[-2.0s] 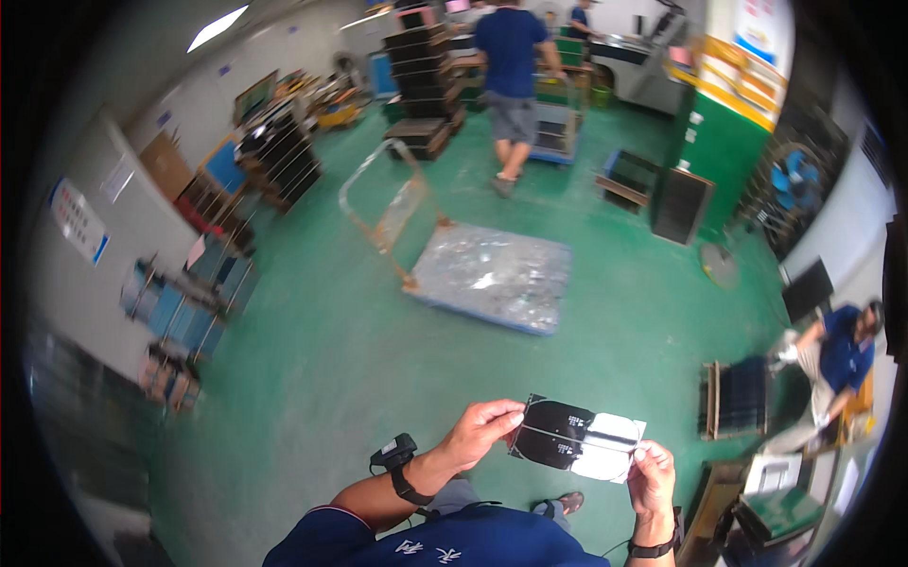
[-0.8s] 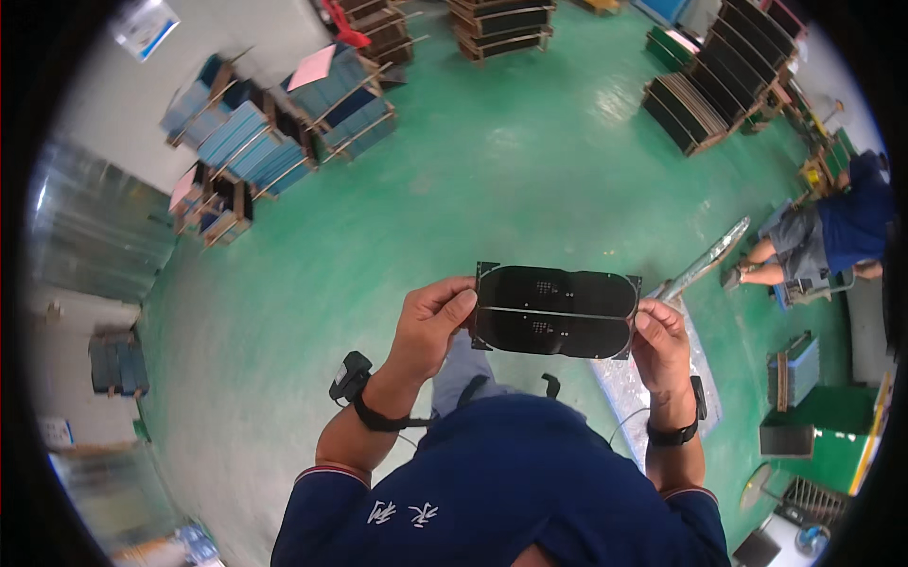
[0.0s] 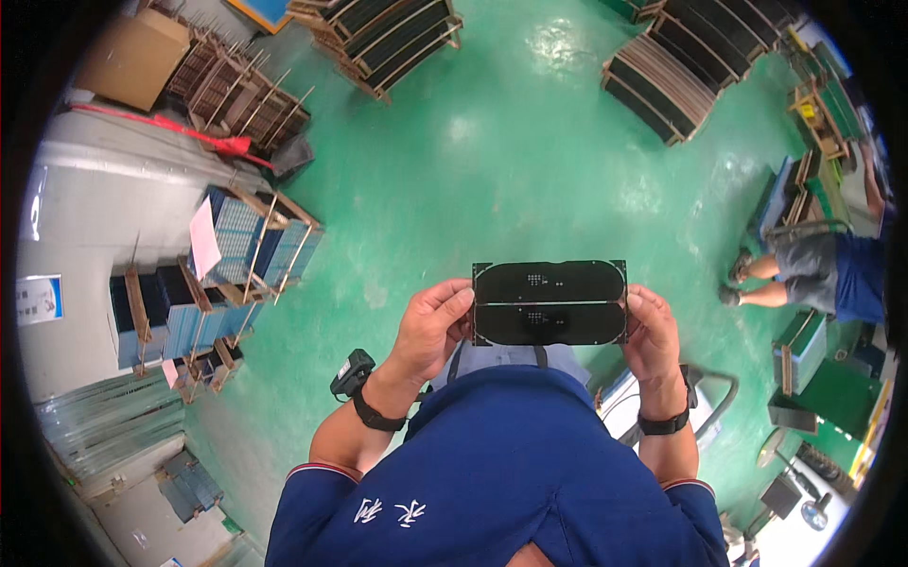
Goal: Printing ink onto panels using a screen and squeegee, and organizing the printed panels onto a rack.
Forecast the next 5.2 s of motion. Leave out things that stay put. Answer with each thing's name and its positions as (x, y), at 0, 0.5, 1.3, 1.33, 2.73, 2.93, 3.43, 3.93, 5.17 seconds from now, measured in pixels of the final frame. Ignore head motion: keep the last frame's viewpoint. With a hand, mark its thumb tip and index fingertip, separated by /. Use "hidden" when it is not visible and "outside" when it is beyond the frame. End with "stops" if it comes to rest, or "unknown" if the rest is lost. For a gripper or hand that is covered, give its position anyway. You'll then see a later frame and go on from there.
black printed glass panel: (549, 302) (574, 2) outside outside outside outside outside outside outside
left hand: (465, 293)/(483, 287) (516, 10)/(529, 14) outside outside outside outside outside outside outside
right hand: (633, 297)/(615, 294) (636, 25)/(623, 26) outside outside outside outside outside outside outside

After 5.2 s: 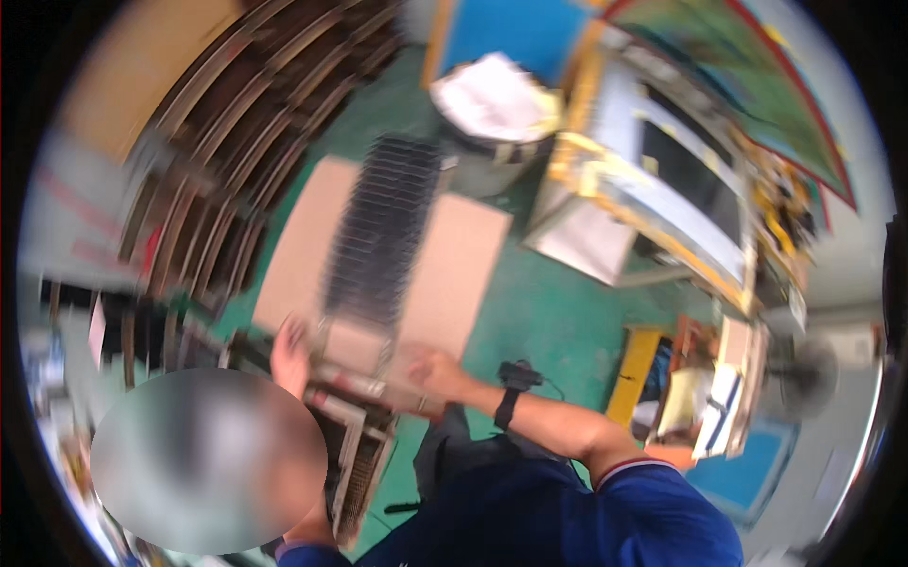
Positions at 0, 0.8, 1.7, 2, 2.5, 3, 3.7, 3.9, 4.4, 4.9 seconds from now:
black printed glass panel: hidden hidden hidden hidden (764, 416) (776, 392) (755, 252) (755, 218) (760, 179) (757, 162)
left hand: (302, 338)/(294, 317) (590, 366)/(592, 344) (535, 401)/(535, 387) (592, 368)/(592, 356) (680, 355)/(677, 347) (713, 335)/(711, 330) (714, 231)/(710, 234) (706, 205)/(703, 209) (712, 173)/(711, 176) (701, 163)/(702, 164)
right hand: (415, 376)/(403, 358) (625, 336)/(616, 325) (612, 400)/(609, 385) (709, 420)/(708, 418) (754, 420)/(751, 427) (766, 405)/(763, 413) (756, 267)/(757, 258) (753, 265)/(772, 225) (758, 231)/(778, 188) (760, 214)/(778, 167)

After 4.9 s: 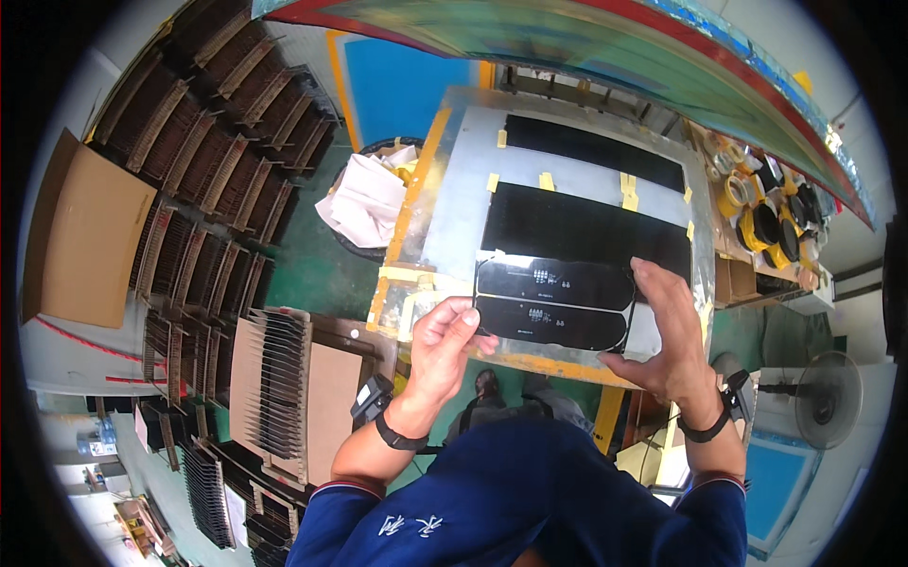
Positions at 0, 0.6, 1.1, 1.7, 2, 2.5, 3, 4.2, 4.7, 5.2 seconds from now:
black printed glass panel: (553, 302) (612, 197) hidden hidden hidden hidden (587, 179) stops
blue hand roller: hidden hidden hidden hidden hidden hidden hidden (685, 489) (703, 495) (694, 491)
left hand: (471, 314)/(481, 308) (526, 223)/(526, 208) (534, 202)/(540, 186) (545, 200)/(554, 177) (543, 206)/(545, 194) (542, 220)/(536, 215) (546, 332)/(555, 307) (652, 482)/(673, 471) (668, 489)/(694, 481) (657, 485)/(684, 475)
right hand: (613, 351)/(636, 273) (635, 230)/(645, 193) (612, 210)/(615, 181) (611, 207)/(616, 178) (614, 211)/(618, 183) (616, 219)/(619, 194) (633, 324)/(636, 302) (626, 522)/(618, 526) stops

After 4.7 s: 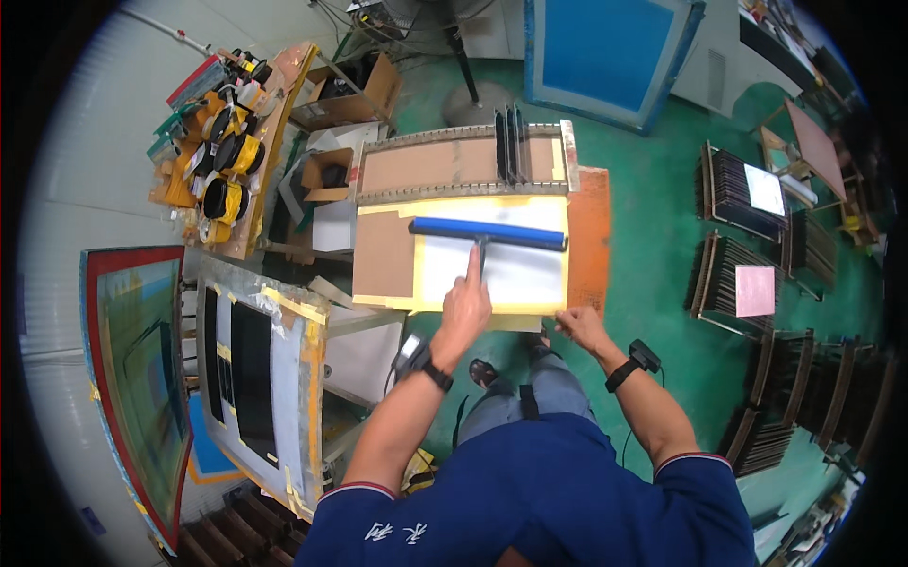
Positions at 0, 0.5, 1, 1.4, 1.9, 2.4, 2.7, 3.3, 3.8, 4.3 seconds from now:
blue hand roller: (485, 235) (487, 244) (461, 352) (232, 406) (226, 393) (227, 392) (223, 387) (269, 336) (481, 259) (466, 256)
left hand: (480, 288)/(469, 249) (481, 298)/(471, 255) (467, 402)/(451, 364) (261, 427)/(235, 419) (241, 405)/(230, 400) (244, 404)/(229, 398) (242, 396)/(233, 391) (309, 387)/(295, 368) (481, 310)/(481, 279) (370, 358)/(356, 340)
right hand: (558, 313)/(561, 328) (557, 316)/(555, 329) (568, 311)/(580, 326) (541, 335)/(557, 342) (404, 340)/(415, 346) (395, 332)/(406, 340) (396, 318)/(412, 327) (400, 357)/(421, 354) (564, 378)/(582, 387) (480, 337)/(495, 337)

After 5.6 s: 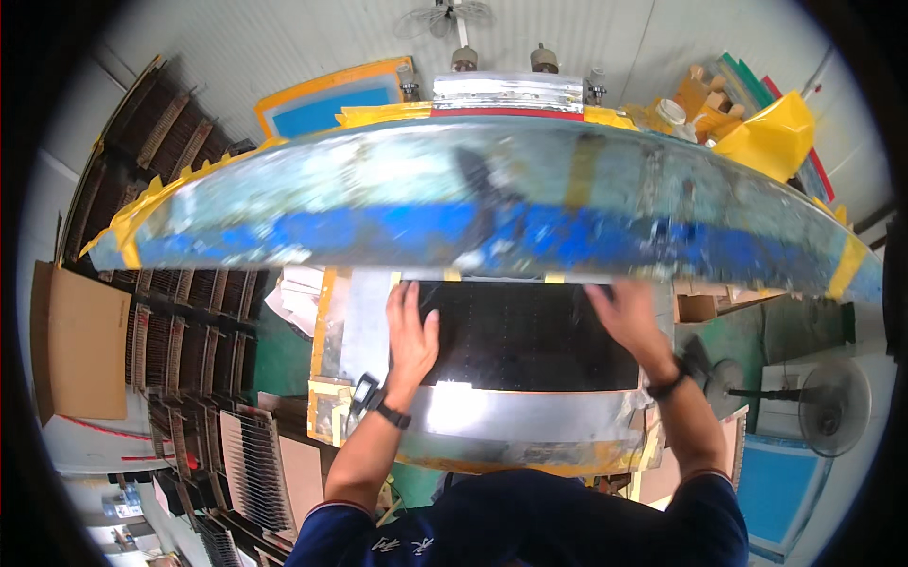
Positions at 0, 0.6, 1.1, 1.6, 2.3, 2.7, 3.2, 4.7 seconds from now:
hinged screen printing frame: (490, 191) (433, 299) (467, 274) (462, 279) (479, 282) (479, 282) (479, 282) (443, 304)
metal squeegee with red blade: (508, 96) (508, 96) (504, 125) (497, 158) (472, 349) (478, 348) (489, 288) (510, 106)
left hand: (429, 319)/(412, 296) (374, 440)/(368, 414) (409, 428)/(412, 433) (412, 433)/(415, 431) (409, 347)/(418, 331) (408, 337)/(419, 331) (418, 280)/(425, 279) (356, 428)/(360, 417)
right hand: (596, 289)/(599, 265) (670, 403)/(684, 382) (563, 175)/(553, 138) (551, 173)/(546, 160) (550, 354)/(537, 342) (554, 360)/(550, 353) (562, 300)/(557, 296) (598, 197)/(589, 173)

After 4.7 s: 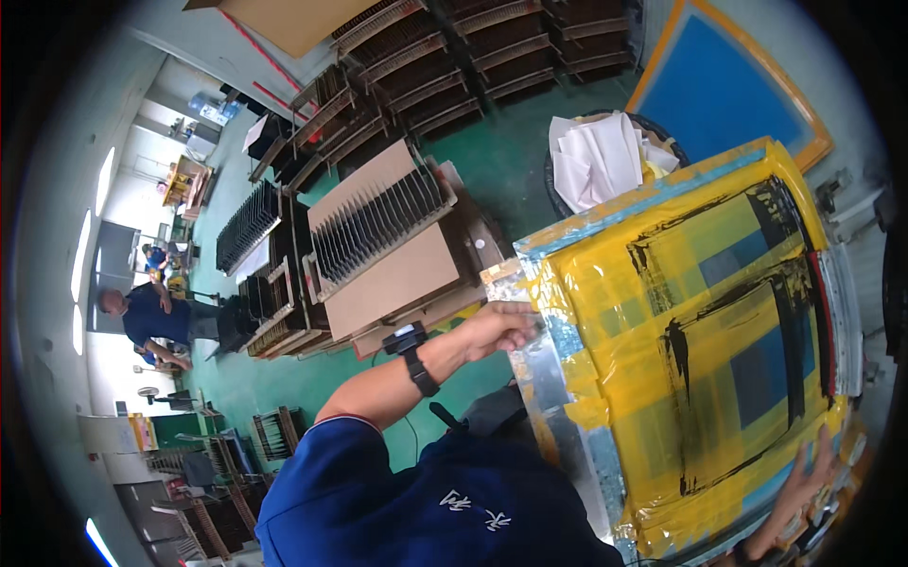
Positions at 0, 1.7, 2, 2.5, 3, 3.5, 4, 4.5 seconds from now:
black printed glass panel: hidden hidden hidden (644, 426) (451, 410) (327, 343) (314, 290) (326, 262)
hinged screen printing frame: (702, 354) (771, 321) stops
left hand: (529, 324)/(539, 317) (746, 324)/(746, 323) (750, 332)/(749, 333) (611, 371)/(635, 347) (397, 390)/(416, 362) (297, 327)/(307, 317) (290, 281)/(297, 262) (311, 257)/(316, 231)
right hand: (810, 450)/(826, 433) (758, 444)/(760, 433) (749, 424)/(752, 416) (666, 484)/(670, 475) (500, 448)/(504, 441) (359, 359)/(361, 357) (335, 315)/(339, 306) (336, 314)/(342, 291)

